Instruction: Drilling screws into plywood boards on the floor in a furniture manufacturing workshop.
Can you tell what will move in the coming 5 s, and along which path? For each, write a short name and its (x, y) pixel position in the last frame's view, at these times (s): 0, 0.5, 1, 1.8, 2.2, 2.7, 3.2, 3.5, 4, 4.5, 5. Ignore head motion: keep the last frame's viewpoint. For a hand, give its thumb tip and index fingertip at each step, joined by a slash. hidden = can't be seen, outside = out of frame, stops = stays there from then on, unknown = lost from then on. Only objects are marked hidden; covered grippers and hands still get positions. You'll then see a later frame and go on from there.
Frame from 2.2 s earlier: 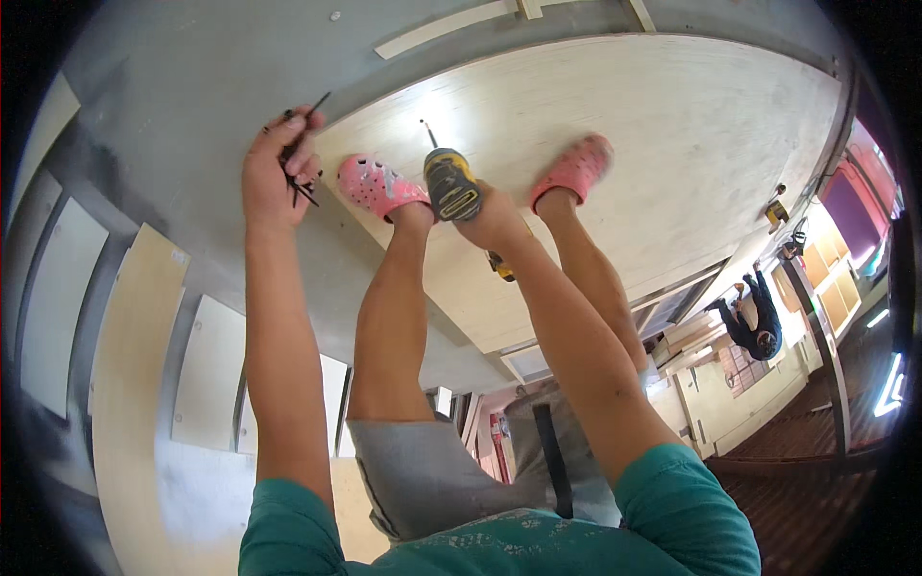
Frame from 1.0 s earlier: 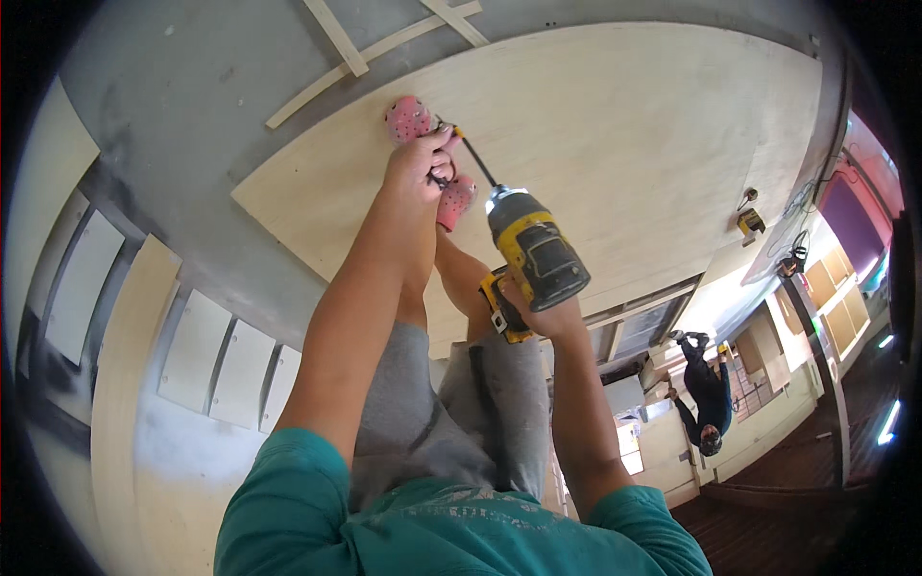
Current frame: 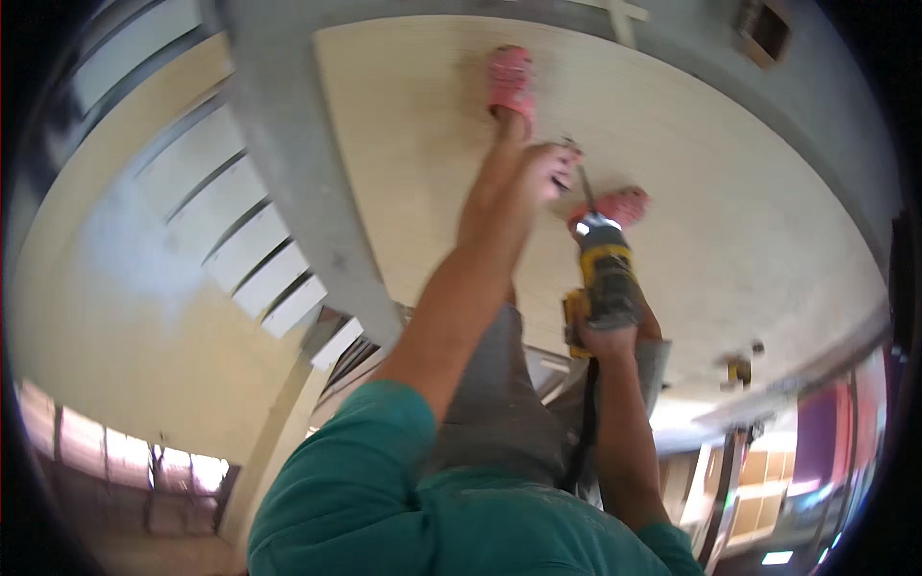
yellow and black cordless impact driver: (605, 274) (614, 288) (601, 197) (602, 183) (601, 163) (610, 151) (607, 148) (602, 142) (596, 141) (602, 146) (654, 281)
bunch of black screws: (559, 179) (563, 184) (587, 132) (588, 98) (573, 87) (581, 129) (581, 130) (576, 122) (569, 123) (548, 119) (617, 197)
black screw: (572, 144) (594, 150) (594, 99) (600, 87) (587, 44) (600, 58) (613, 59) (611, 57) (604, 56) (633, 70) hidden
left hand: (570, 145)/(572, 152) (586, 151)/(590, 159) (592, 107)/(597, 112) (597, 98)/(595, 116) (584, 95)/(583, 107) (608, 117)/(582, 143) (607, 126)/(585, 138) (603, 119)/(583, 134) (597, 119)/(579, 133) (569, 86)/(572, 107) (638, 185)/(643, 191)
right hand: (579, 300)/(586, 282) (583, 310)/(594, 292) (573, 212)/(584, 194) (571, 198)/(589, 178) (577, 178)/(589, 162) (585, 171)/(598, 164) (586, 171)/(602, 163) (584, 166)/(601, 164) (584, 165)/(603, 161) (587, 161)/(600, 155) (622, 284)/(629, 272)

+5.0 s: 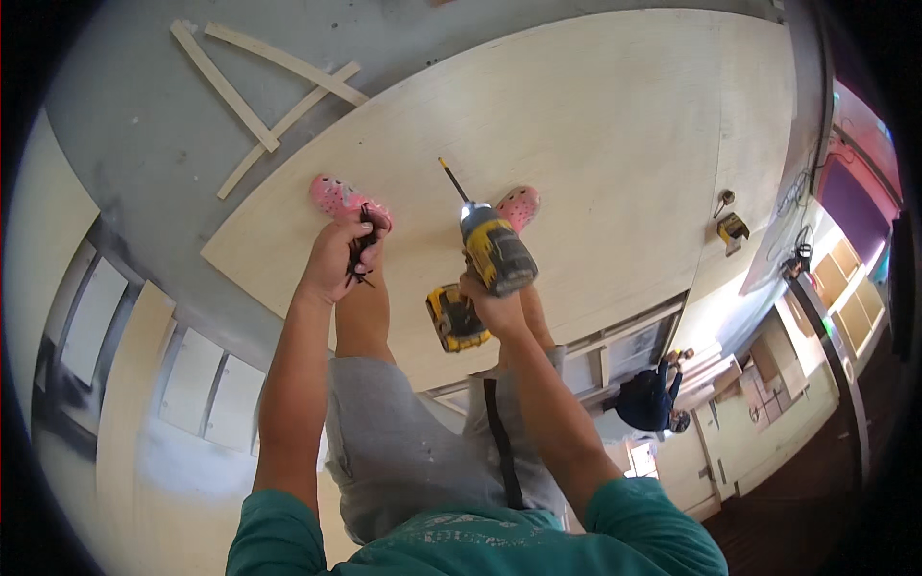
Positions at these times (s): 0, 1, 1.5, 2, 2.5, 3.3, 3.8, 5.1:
yellow and black cordless impact driver: (494, 255) (683, 262) (717, 232) (758, 214) (769, 196) (769, 183) (765, 180) (600, 116)
bunch of black screws: (359, 248) (568, 146) (580, 115) (631, 116) (658, 113) (657, 118) (645, 113) (529, 83)
black screw: hidden hidden (570, 71) (608, 72) (648, 72) (642, 77) (625, 73) (537, 76)
left hand: (366, 225)/(380, 221) (582, 111)/(584, 113) (585, 75)/(585, 82) (623, 71)/(628, 81) (664, 76)/(661, 87) (656, 77)/(654, 85) (636, 67)/(636, 77) (537, 84)/(541, 85)
right hand: (463, 283)/(466, 267) (656, 289)/(657, 266) (696, 264)/(697, 238) (744, 244)/(742, 225) (755, 228)/(753, 211) (759, 216)/(756, 199) (759, 211)/(756, 197) (589, 140)/(591, 122)

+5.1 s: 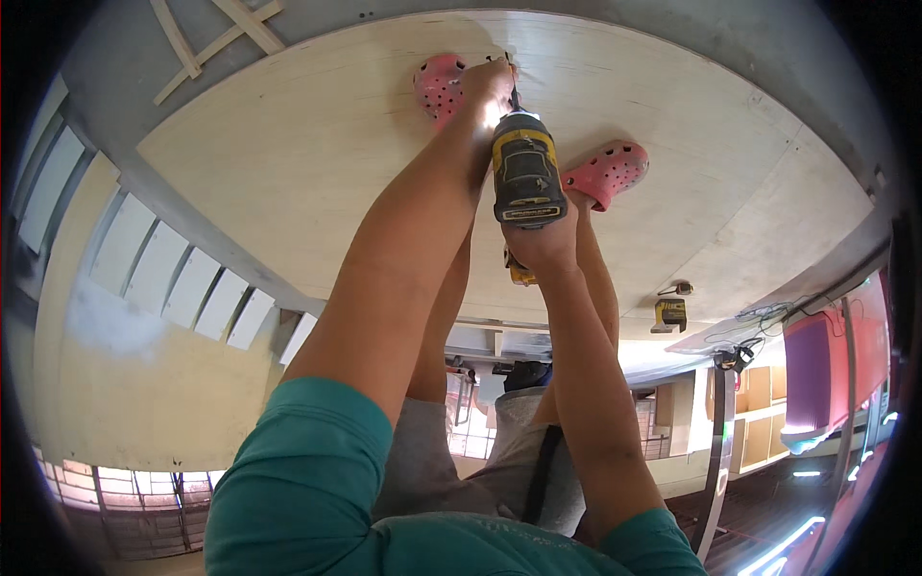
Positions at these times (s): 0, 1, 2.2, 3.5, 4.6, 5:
yellow and black cordless impact driver: (526, 173) (499, 152) (501, 136) (548, 139) (606, 212) (576, 168)
bunch of black screws: (491, 63) (450, 137) (447, 121) (436, 159) (444, 17) (440, 7)
black screw: (507, 58) (476, 45) stops
left hand: (501, 67)/(506, 72) (486, 124)/(462, 147) (479, 113)/(463, 133) (432, 113)/(441, 127) (476, 24)/(457, 25) outside
right hand: (486, 203)/(509, 174) (477, 189)/(502, 169) (481, 174)/(510, 152) (508, 171)/(527, 150) (591, 241)/(583, 199) (534, 221)/(554, 182)

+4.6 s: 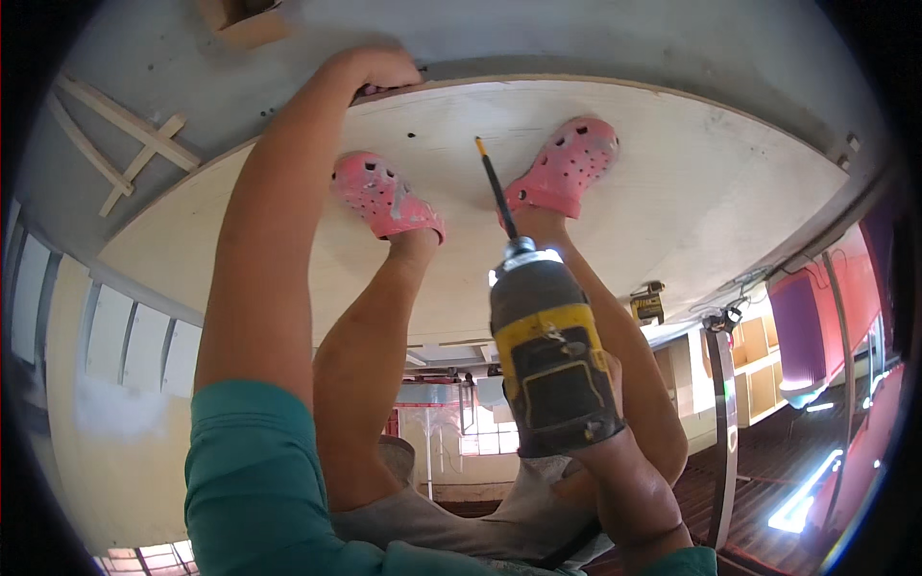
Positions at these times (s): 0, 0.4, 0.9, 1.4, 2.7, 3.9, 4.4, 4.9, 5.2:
yellow and black cordless impact driver: (550, 350) (521, 304) (561, 418) (727, 384) (712, 417) (680, 386) (659, 267) (647, 251) (655, 246)
bunch of black screws: (377, 86) (361, 108) (441, 221) (666, 377) (680, 303) (637, 267) hidden hidden hidden
black screw: hidden (370, 47) (458, 200) (713, 342) (720, 267) (671, 218) (614, 114) (648, 133) (655, 139)
left hand: (412, 87)/(393, 93) (375, 61)/(399, 72) (467, 237)/(470, 204) (709, 349)/(712, 330) (728, 257)/(727, 251) (670, 206)/(674, 219) (608, 119)/(621, 133) (603, 166)/(590, 161) (658, 226)/(641, 236)
right hand: (534, 386)/(529, 336) (485, 358)/(501, 320) (526, 449)/(545, 419) (696, 405)/(709, 382) (678, 452)/(692, 411) (644, 416)/(660, 390) (634, 299)/(641, 278) (629, 283)/(638, 262) (621, 266)/(634, 241)

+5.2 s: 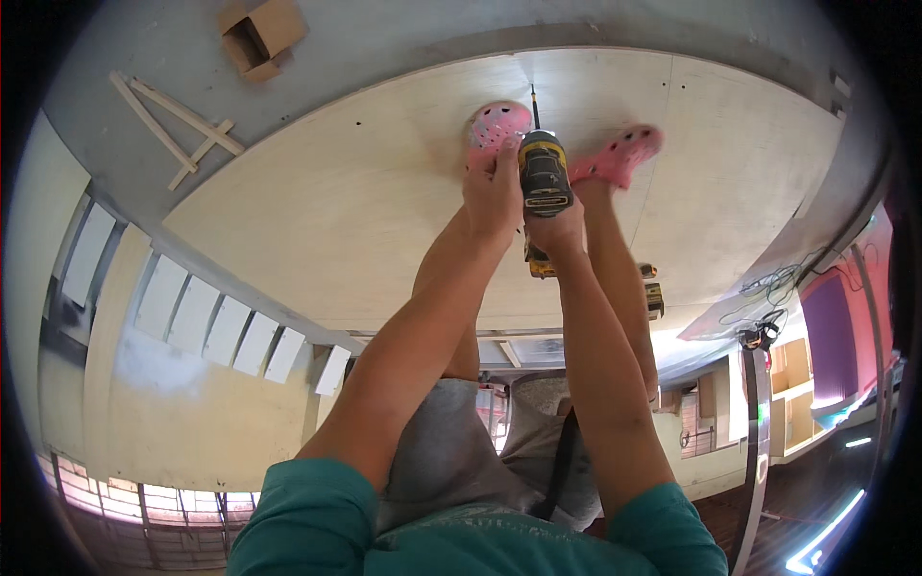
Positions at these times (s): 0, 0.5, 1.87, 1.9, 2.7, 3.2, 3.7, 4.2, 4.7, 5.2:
yellow and black cordless impact driver: (545, 176) (548, 161) (547, 155) (545, 156) (538, 191) (529, 325) (539, 385) (536, 409) stops
bunch of black screws: hidden hidden hidden hidden (454, 208) (488, 286) (514, 320) (533, 323) (538, 341) (531, 338)
black screw: hidden hidden hidden hidden hidden hidden (553, 299) (572, 301) (578, 318) (572, 313)
left hand: (514, 146)/(521, 165) (533, 143)/(524, 150) (533, 139)/(523, 145) (532, 139)/(523, 146) (496, 160)/(508, 157) (532, 269)/(528, 256) (548, 312)/(543, 305) (572, 306)/(567, 303) (577, 322)/(573, 320) (570, 319)/(566, 317)
right hand: (522, 200)/(538, 180) (531, 193)/(550, 179) (531, 186)/(549, 171) (530, 186)/(547, 171) (514, 209)/(511, 206) (507, 330)/(511, 322) (527, 394)/(529, 373) (517, 428)/(525, 403) stops

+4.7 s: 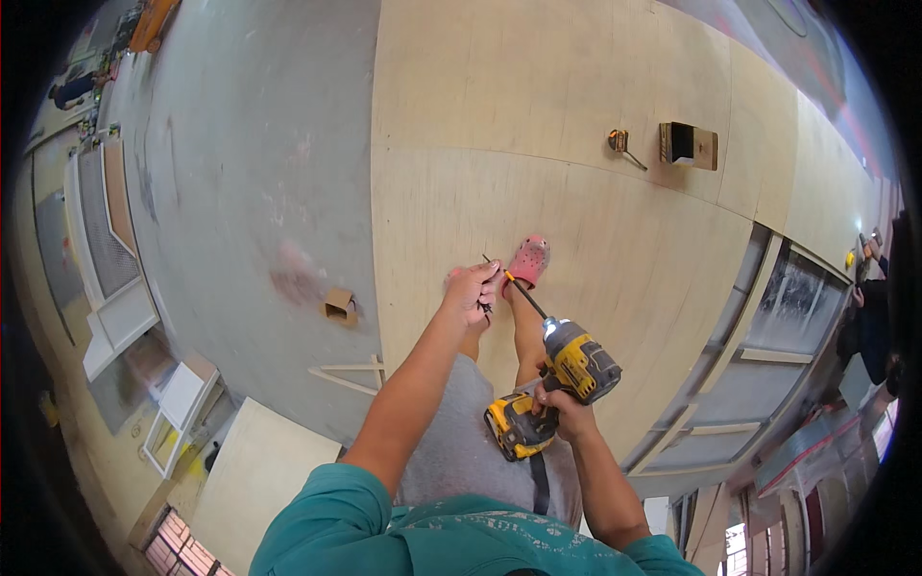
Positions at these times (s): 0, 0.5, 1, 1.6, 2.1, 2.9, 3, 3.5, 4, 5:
yellow and black cordless impact driver: (575, 366) (579, 361) (561, 346) (476, 175) (419, 61) (410, 36) (415, 35) (393, 43) stops
bunch of black screws: (484, 305) (484, 309) (472, 315) (423, 164) (410, 77) (421, 69) (415, 74) hidden hidden hidden
black screw: (490, 261) (486, 264) (462, 270) (406, 126) (388, 66) (373, 58) (377, 58) stops
left hand: (494, 263)/(500, 266) (491, 268)/(498, 270) (469, 271)/(475, 274) (413, 134)/(415, 137) (399, 56)/(401, 62) (396, 64)/(409, 62) (388, 70)/(407, 66) (370, 34)/(390, 50) (376, 34)/(393, 49) (382, 36)/(392, 52)
right hand: (543, 397)/(541, 367) (549, 397)/(545, 368) (536, 389)/(532, 357) (455, 237)/(458, 206) (416, 86)/(418, 78) (414, 52)/(414, 47) (419, 52)/(419, 46) (412, 58)/(420, 49) (410, 62)/(418, 51) (403, 63)/(416, 55)

